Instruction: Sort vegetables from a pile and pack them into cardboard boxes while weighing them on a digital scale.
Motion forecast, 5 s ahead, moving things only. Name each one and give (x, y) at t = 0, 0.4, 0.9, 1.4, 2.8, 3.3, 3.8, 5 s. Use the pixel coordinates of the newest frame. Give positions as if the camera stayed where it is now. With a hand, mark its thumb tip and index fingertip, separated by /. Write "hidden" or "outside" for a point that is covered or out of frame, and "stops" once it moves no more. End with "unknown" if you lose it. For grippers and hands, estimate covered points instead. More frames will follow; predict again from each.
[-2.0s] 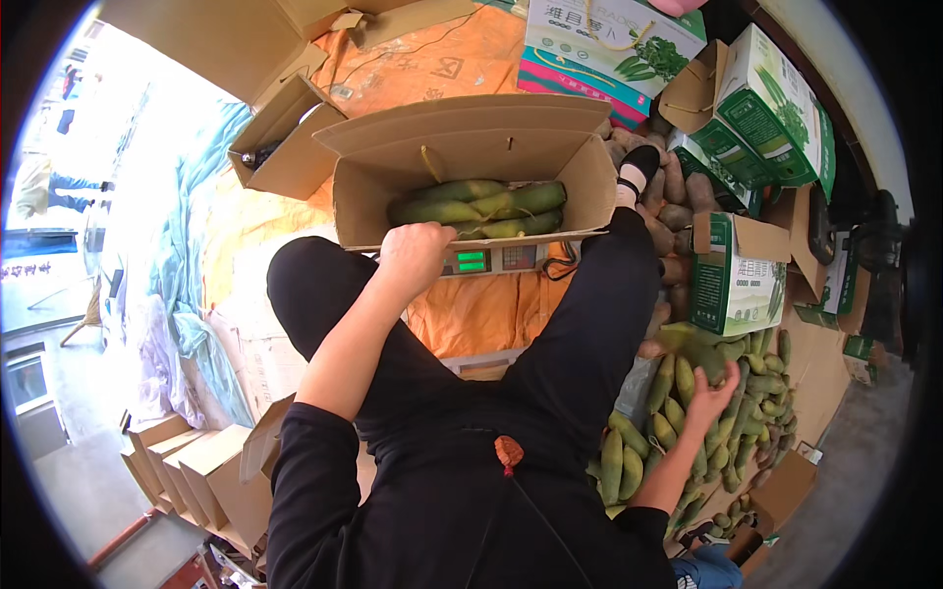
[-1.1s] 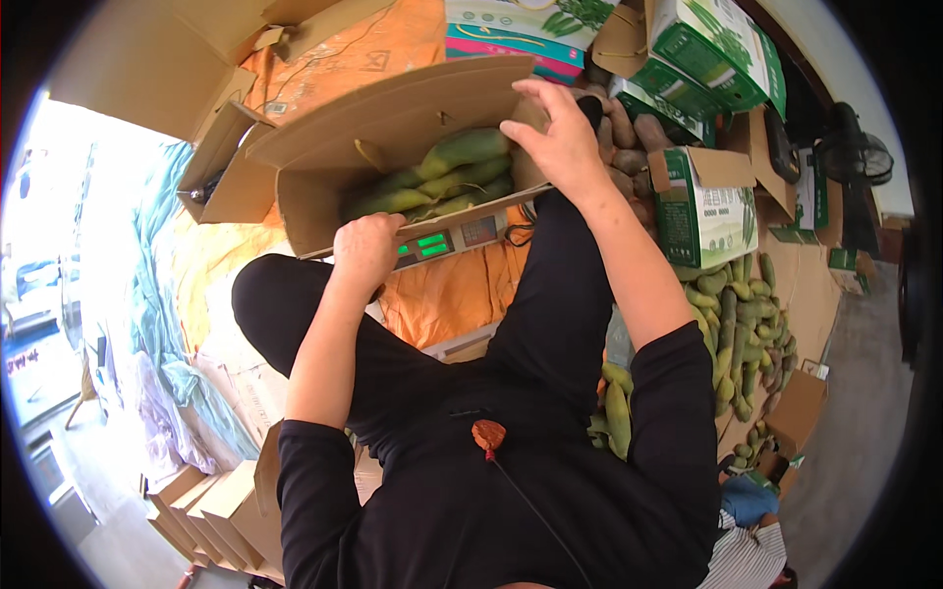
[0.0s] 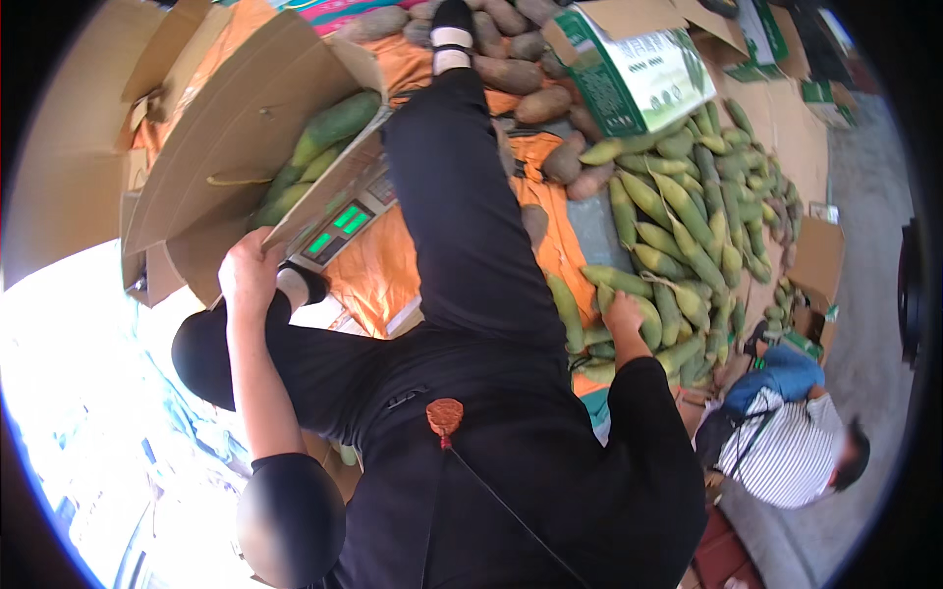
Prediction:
cardboard produce box with yellow handle: (258, 162) (263, 160) (257, 163) (266, 159) (256, 160) (231, 192) (261, 160) (253, 171)
green radish: (566, 311) (575, 306) (589, 284) (549, 72) (235, 195) stops
green radish: hidden hidden hidden hidden (572, 314) (580, 284) (589, 250) (310, 182)
left hand: (275, 250)/(274, 236) (283, 246)/(282, 234) (288, 248)/(284, 237) (292, 243)/(290, 235) (279, 245)/(266, 225) (258, 275)/(240, 259) (282, 246)/(268, 231) (284, 244)/(272, 236)
right hand: (609, 307)/(616, 295) (585, 320)/(602, 300) (584, 286)/(601, 260) (584, 89)/(636, 44) (577, 274)/(582, 265) (545, 293)/(552, 281) (577, 263)/(592, 241) (285, 90)/(281, 52)

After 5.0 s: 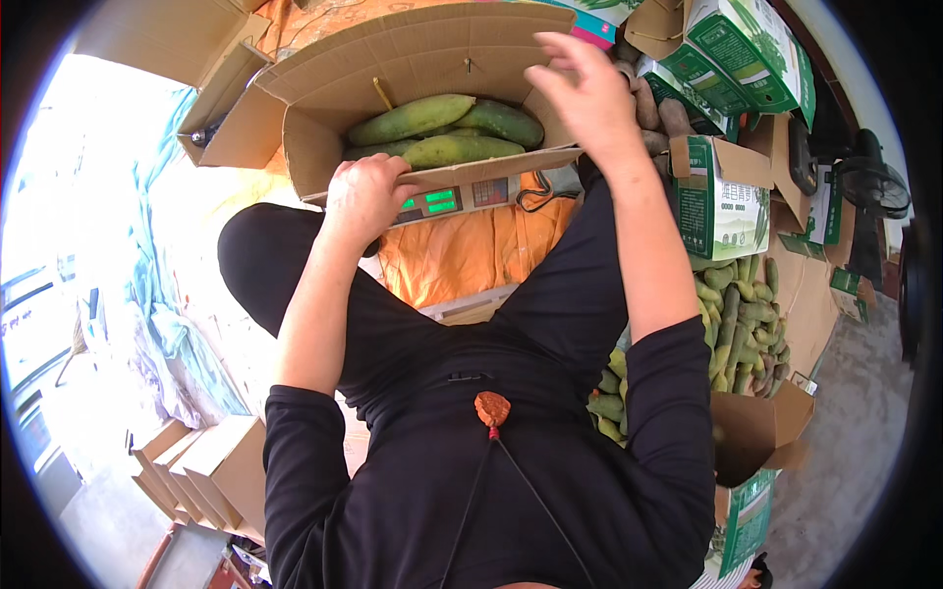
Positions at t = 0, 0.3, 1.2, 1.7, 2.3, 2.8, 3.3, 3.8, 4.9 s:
cardboard produce box with yellow handle: (424, 106) (428, 107) (429, 103) (426, 104) (389, 88) (227, 159) (258, 358) (325, 385) (322, 376)
cardboard produce box with yellow handle: hidden hidden hidden hidden (756, 207) (756, 207) (756, 207) (756, 207) (787, 208)
green radish: (504, 121) (504, 121) (504, 121) (504, 121) (463, 111) (287, 125) (290, 316) hidden hidden
green radish: (413, 118) (413, 118) (413, 118) (413, 118) (357, 104) (206, 172) (250, 349) (303, 372) hidden
green radish: (461, 150) (461, 150) (461, 150) (461, 150) (415, 137) (274, 176) (295, 355) (344, 376) hidden
left hand: (411, 187)/(401, 173) (414, 186)/(403, 164) (328, 138)/(304, 131) (320, 159)/(303, 183) (289, 138)/(272, 151) (179, 252)/(180, 256) (231, 420)/(229, 428) (273, 444)/(275, 447) (339, 319)/(327, 309)
right hand: (533, 71)/(544, 40) (614, 89)/(618, 78) (573, 108)/(594, 117) (570, 112)/(587, 116) (554, 90)/(570, 101) (334, 89)/(360, 88) (301, 309)/(305, 309) (270, 299)/(281, 296) (732, 187)/(736, 180)

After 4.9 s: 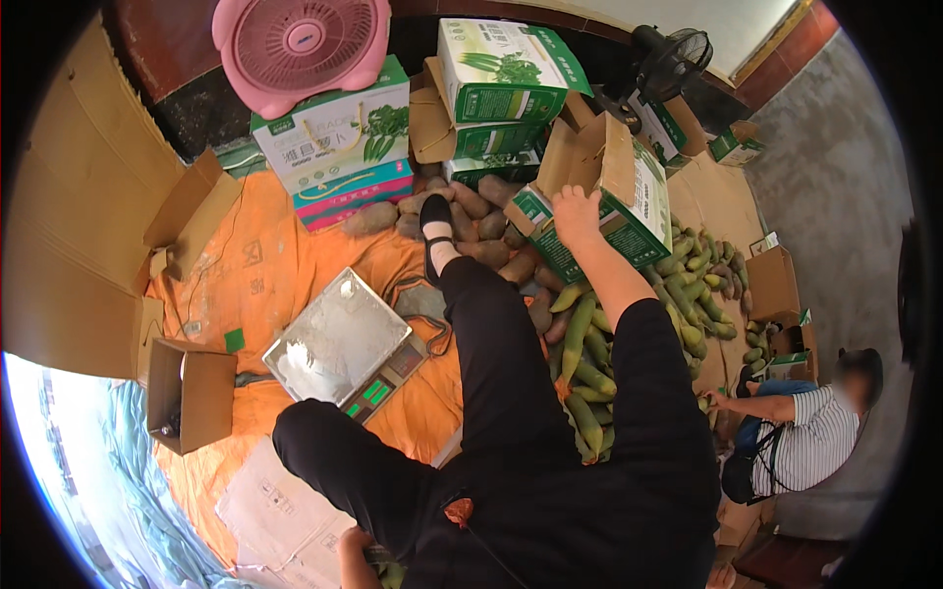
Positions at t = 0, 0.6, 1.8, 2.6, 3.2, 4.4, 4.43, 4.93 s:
cardboard produce box with yellow handle: (607, 188) (616, 185) (536, 176) (293, 331) (300, 348) (310, 336) stops
left hand: (366, 520)/(353, 518) (356, 514)/(348, 516) (273, 430)/(266, 411) (226, 418)/(228, 399) (331, 422)/(295, 387) (324, 411)/(322, 403) stops
right hand: (563, 211)/(562, 202) (592, 225)/(595, 224) (636, 64)/(633, 64) (314, 442)/(288, 403) (375, 337)/(377, 341) (572, 359)/(593, 349) (570, 356)/(591, 347) (563, 356)/(570, 352)

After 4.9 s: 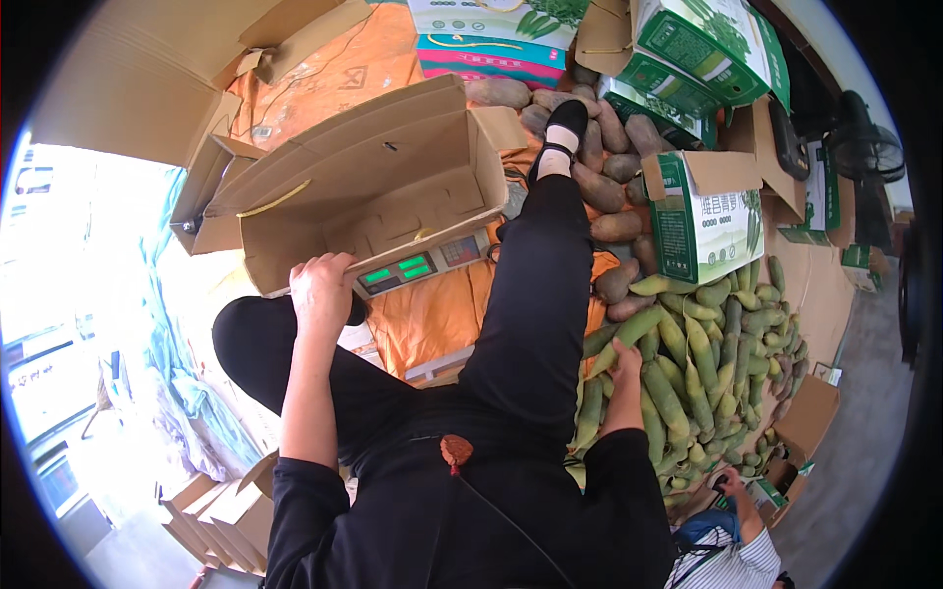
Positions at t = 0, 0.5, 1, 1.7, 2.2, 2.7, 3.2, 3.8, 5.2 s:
green radish: (629, 333) (652, 310) (378, 177) hidden hidden hidden (385, 238) stops
green radish: hidden hidden hidden hidden (654, 435) (654, 435) (665, 414) (702, 300) (434, 220)
right hand: (616, 338)/(623, 338) (642, 351)/(661, 329) (454, 203)/(436, 158) (370, 218)/(358, 183) (607, 312)/(607, 310) (614, 361)/(616, 360) (677, 404)/(664, 409) (690, 305)/(721, 297) (648, 251)/(654, 240)

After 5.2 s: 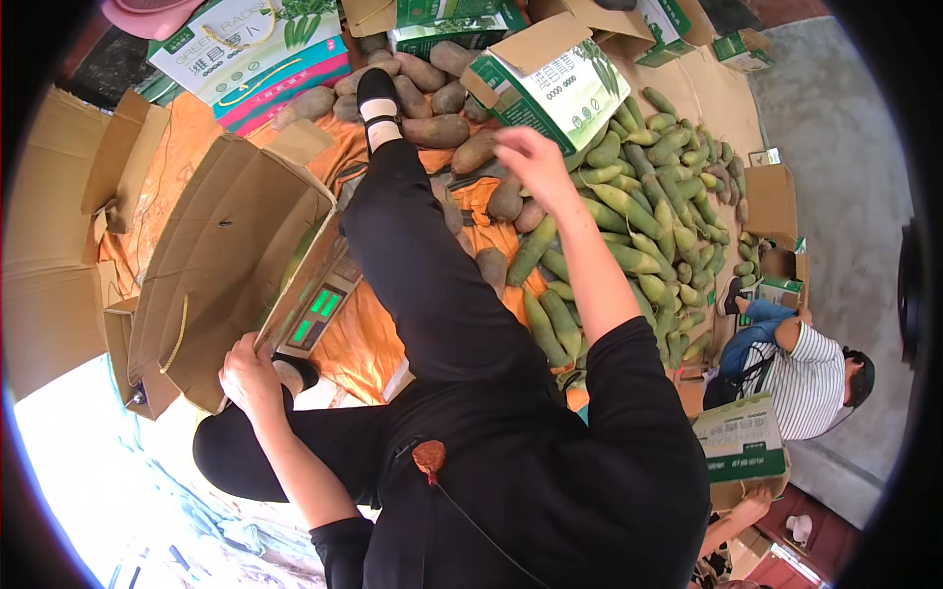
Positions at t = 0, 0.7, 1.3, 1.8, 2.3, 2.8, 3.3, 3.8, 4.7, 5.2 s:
cardboard produce box with yellow handle: (236, 265) (238, 271) (235, 271) (237, 275) (225, 285) (229, 283) (234, 263) stops
green radish: (532, 250) (535, 246) (524, 258) (513, 224) (269, 222) (285, 236) stops
green radish: hidden hidden hidden hidden hidden hidden (548, 254) (548, 254) (508, 214) (336, 131)
right hand: (494, 155)/(494, 142) (516, 256)/(521, 265) (517, 270)/(516, 275) (540, 259)/(530, 241) (308, 218)/(274, 185) (254, 248)/(239, 236) (505, 179)/(503, 165) (478, 227)/(480, 228) (524, 214)/(536, 209) (378, 151)/(363, 72)

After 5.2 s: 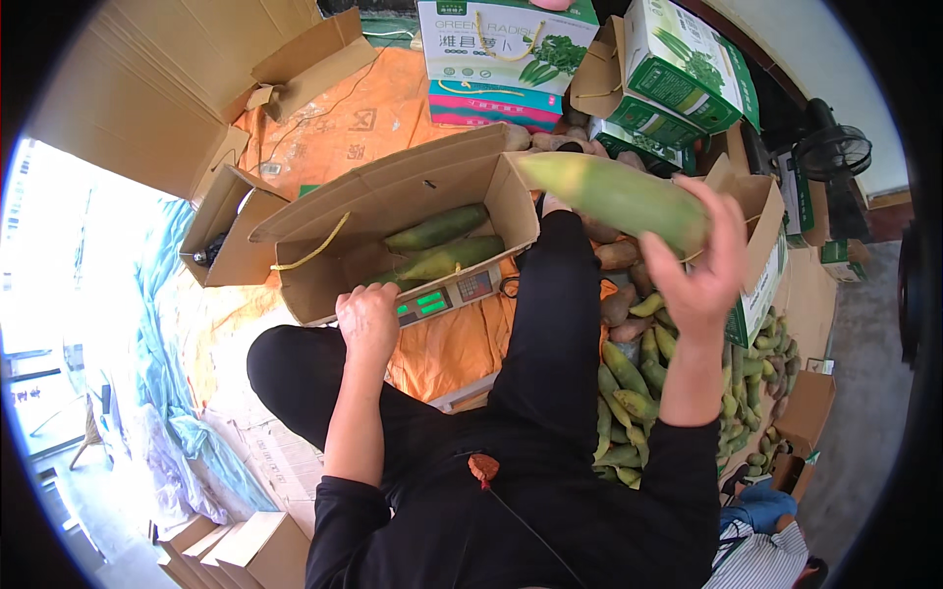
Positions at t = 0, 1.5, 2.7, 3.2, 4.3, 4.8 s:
green radish: (619, 199) (387, 258) stops
green radish: hidden hidden (661, 324) (505, 183) (443, 221) (443, 221)
right hand: (649, 235)/(678, 188) (622, 307)/(623, 302) (661, 328)/(680, 309) (516, 216)/(516, 149) (671, 401)/(676, 394) (697, 375)/(696, 378)

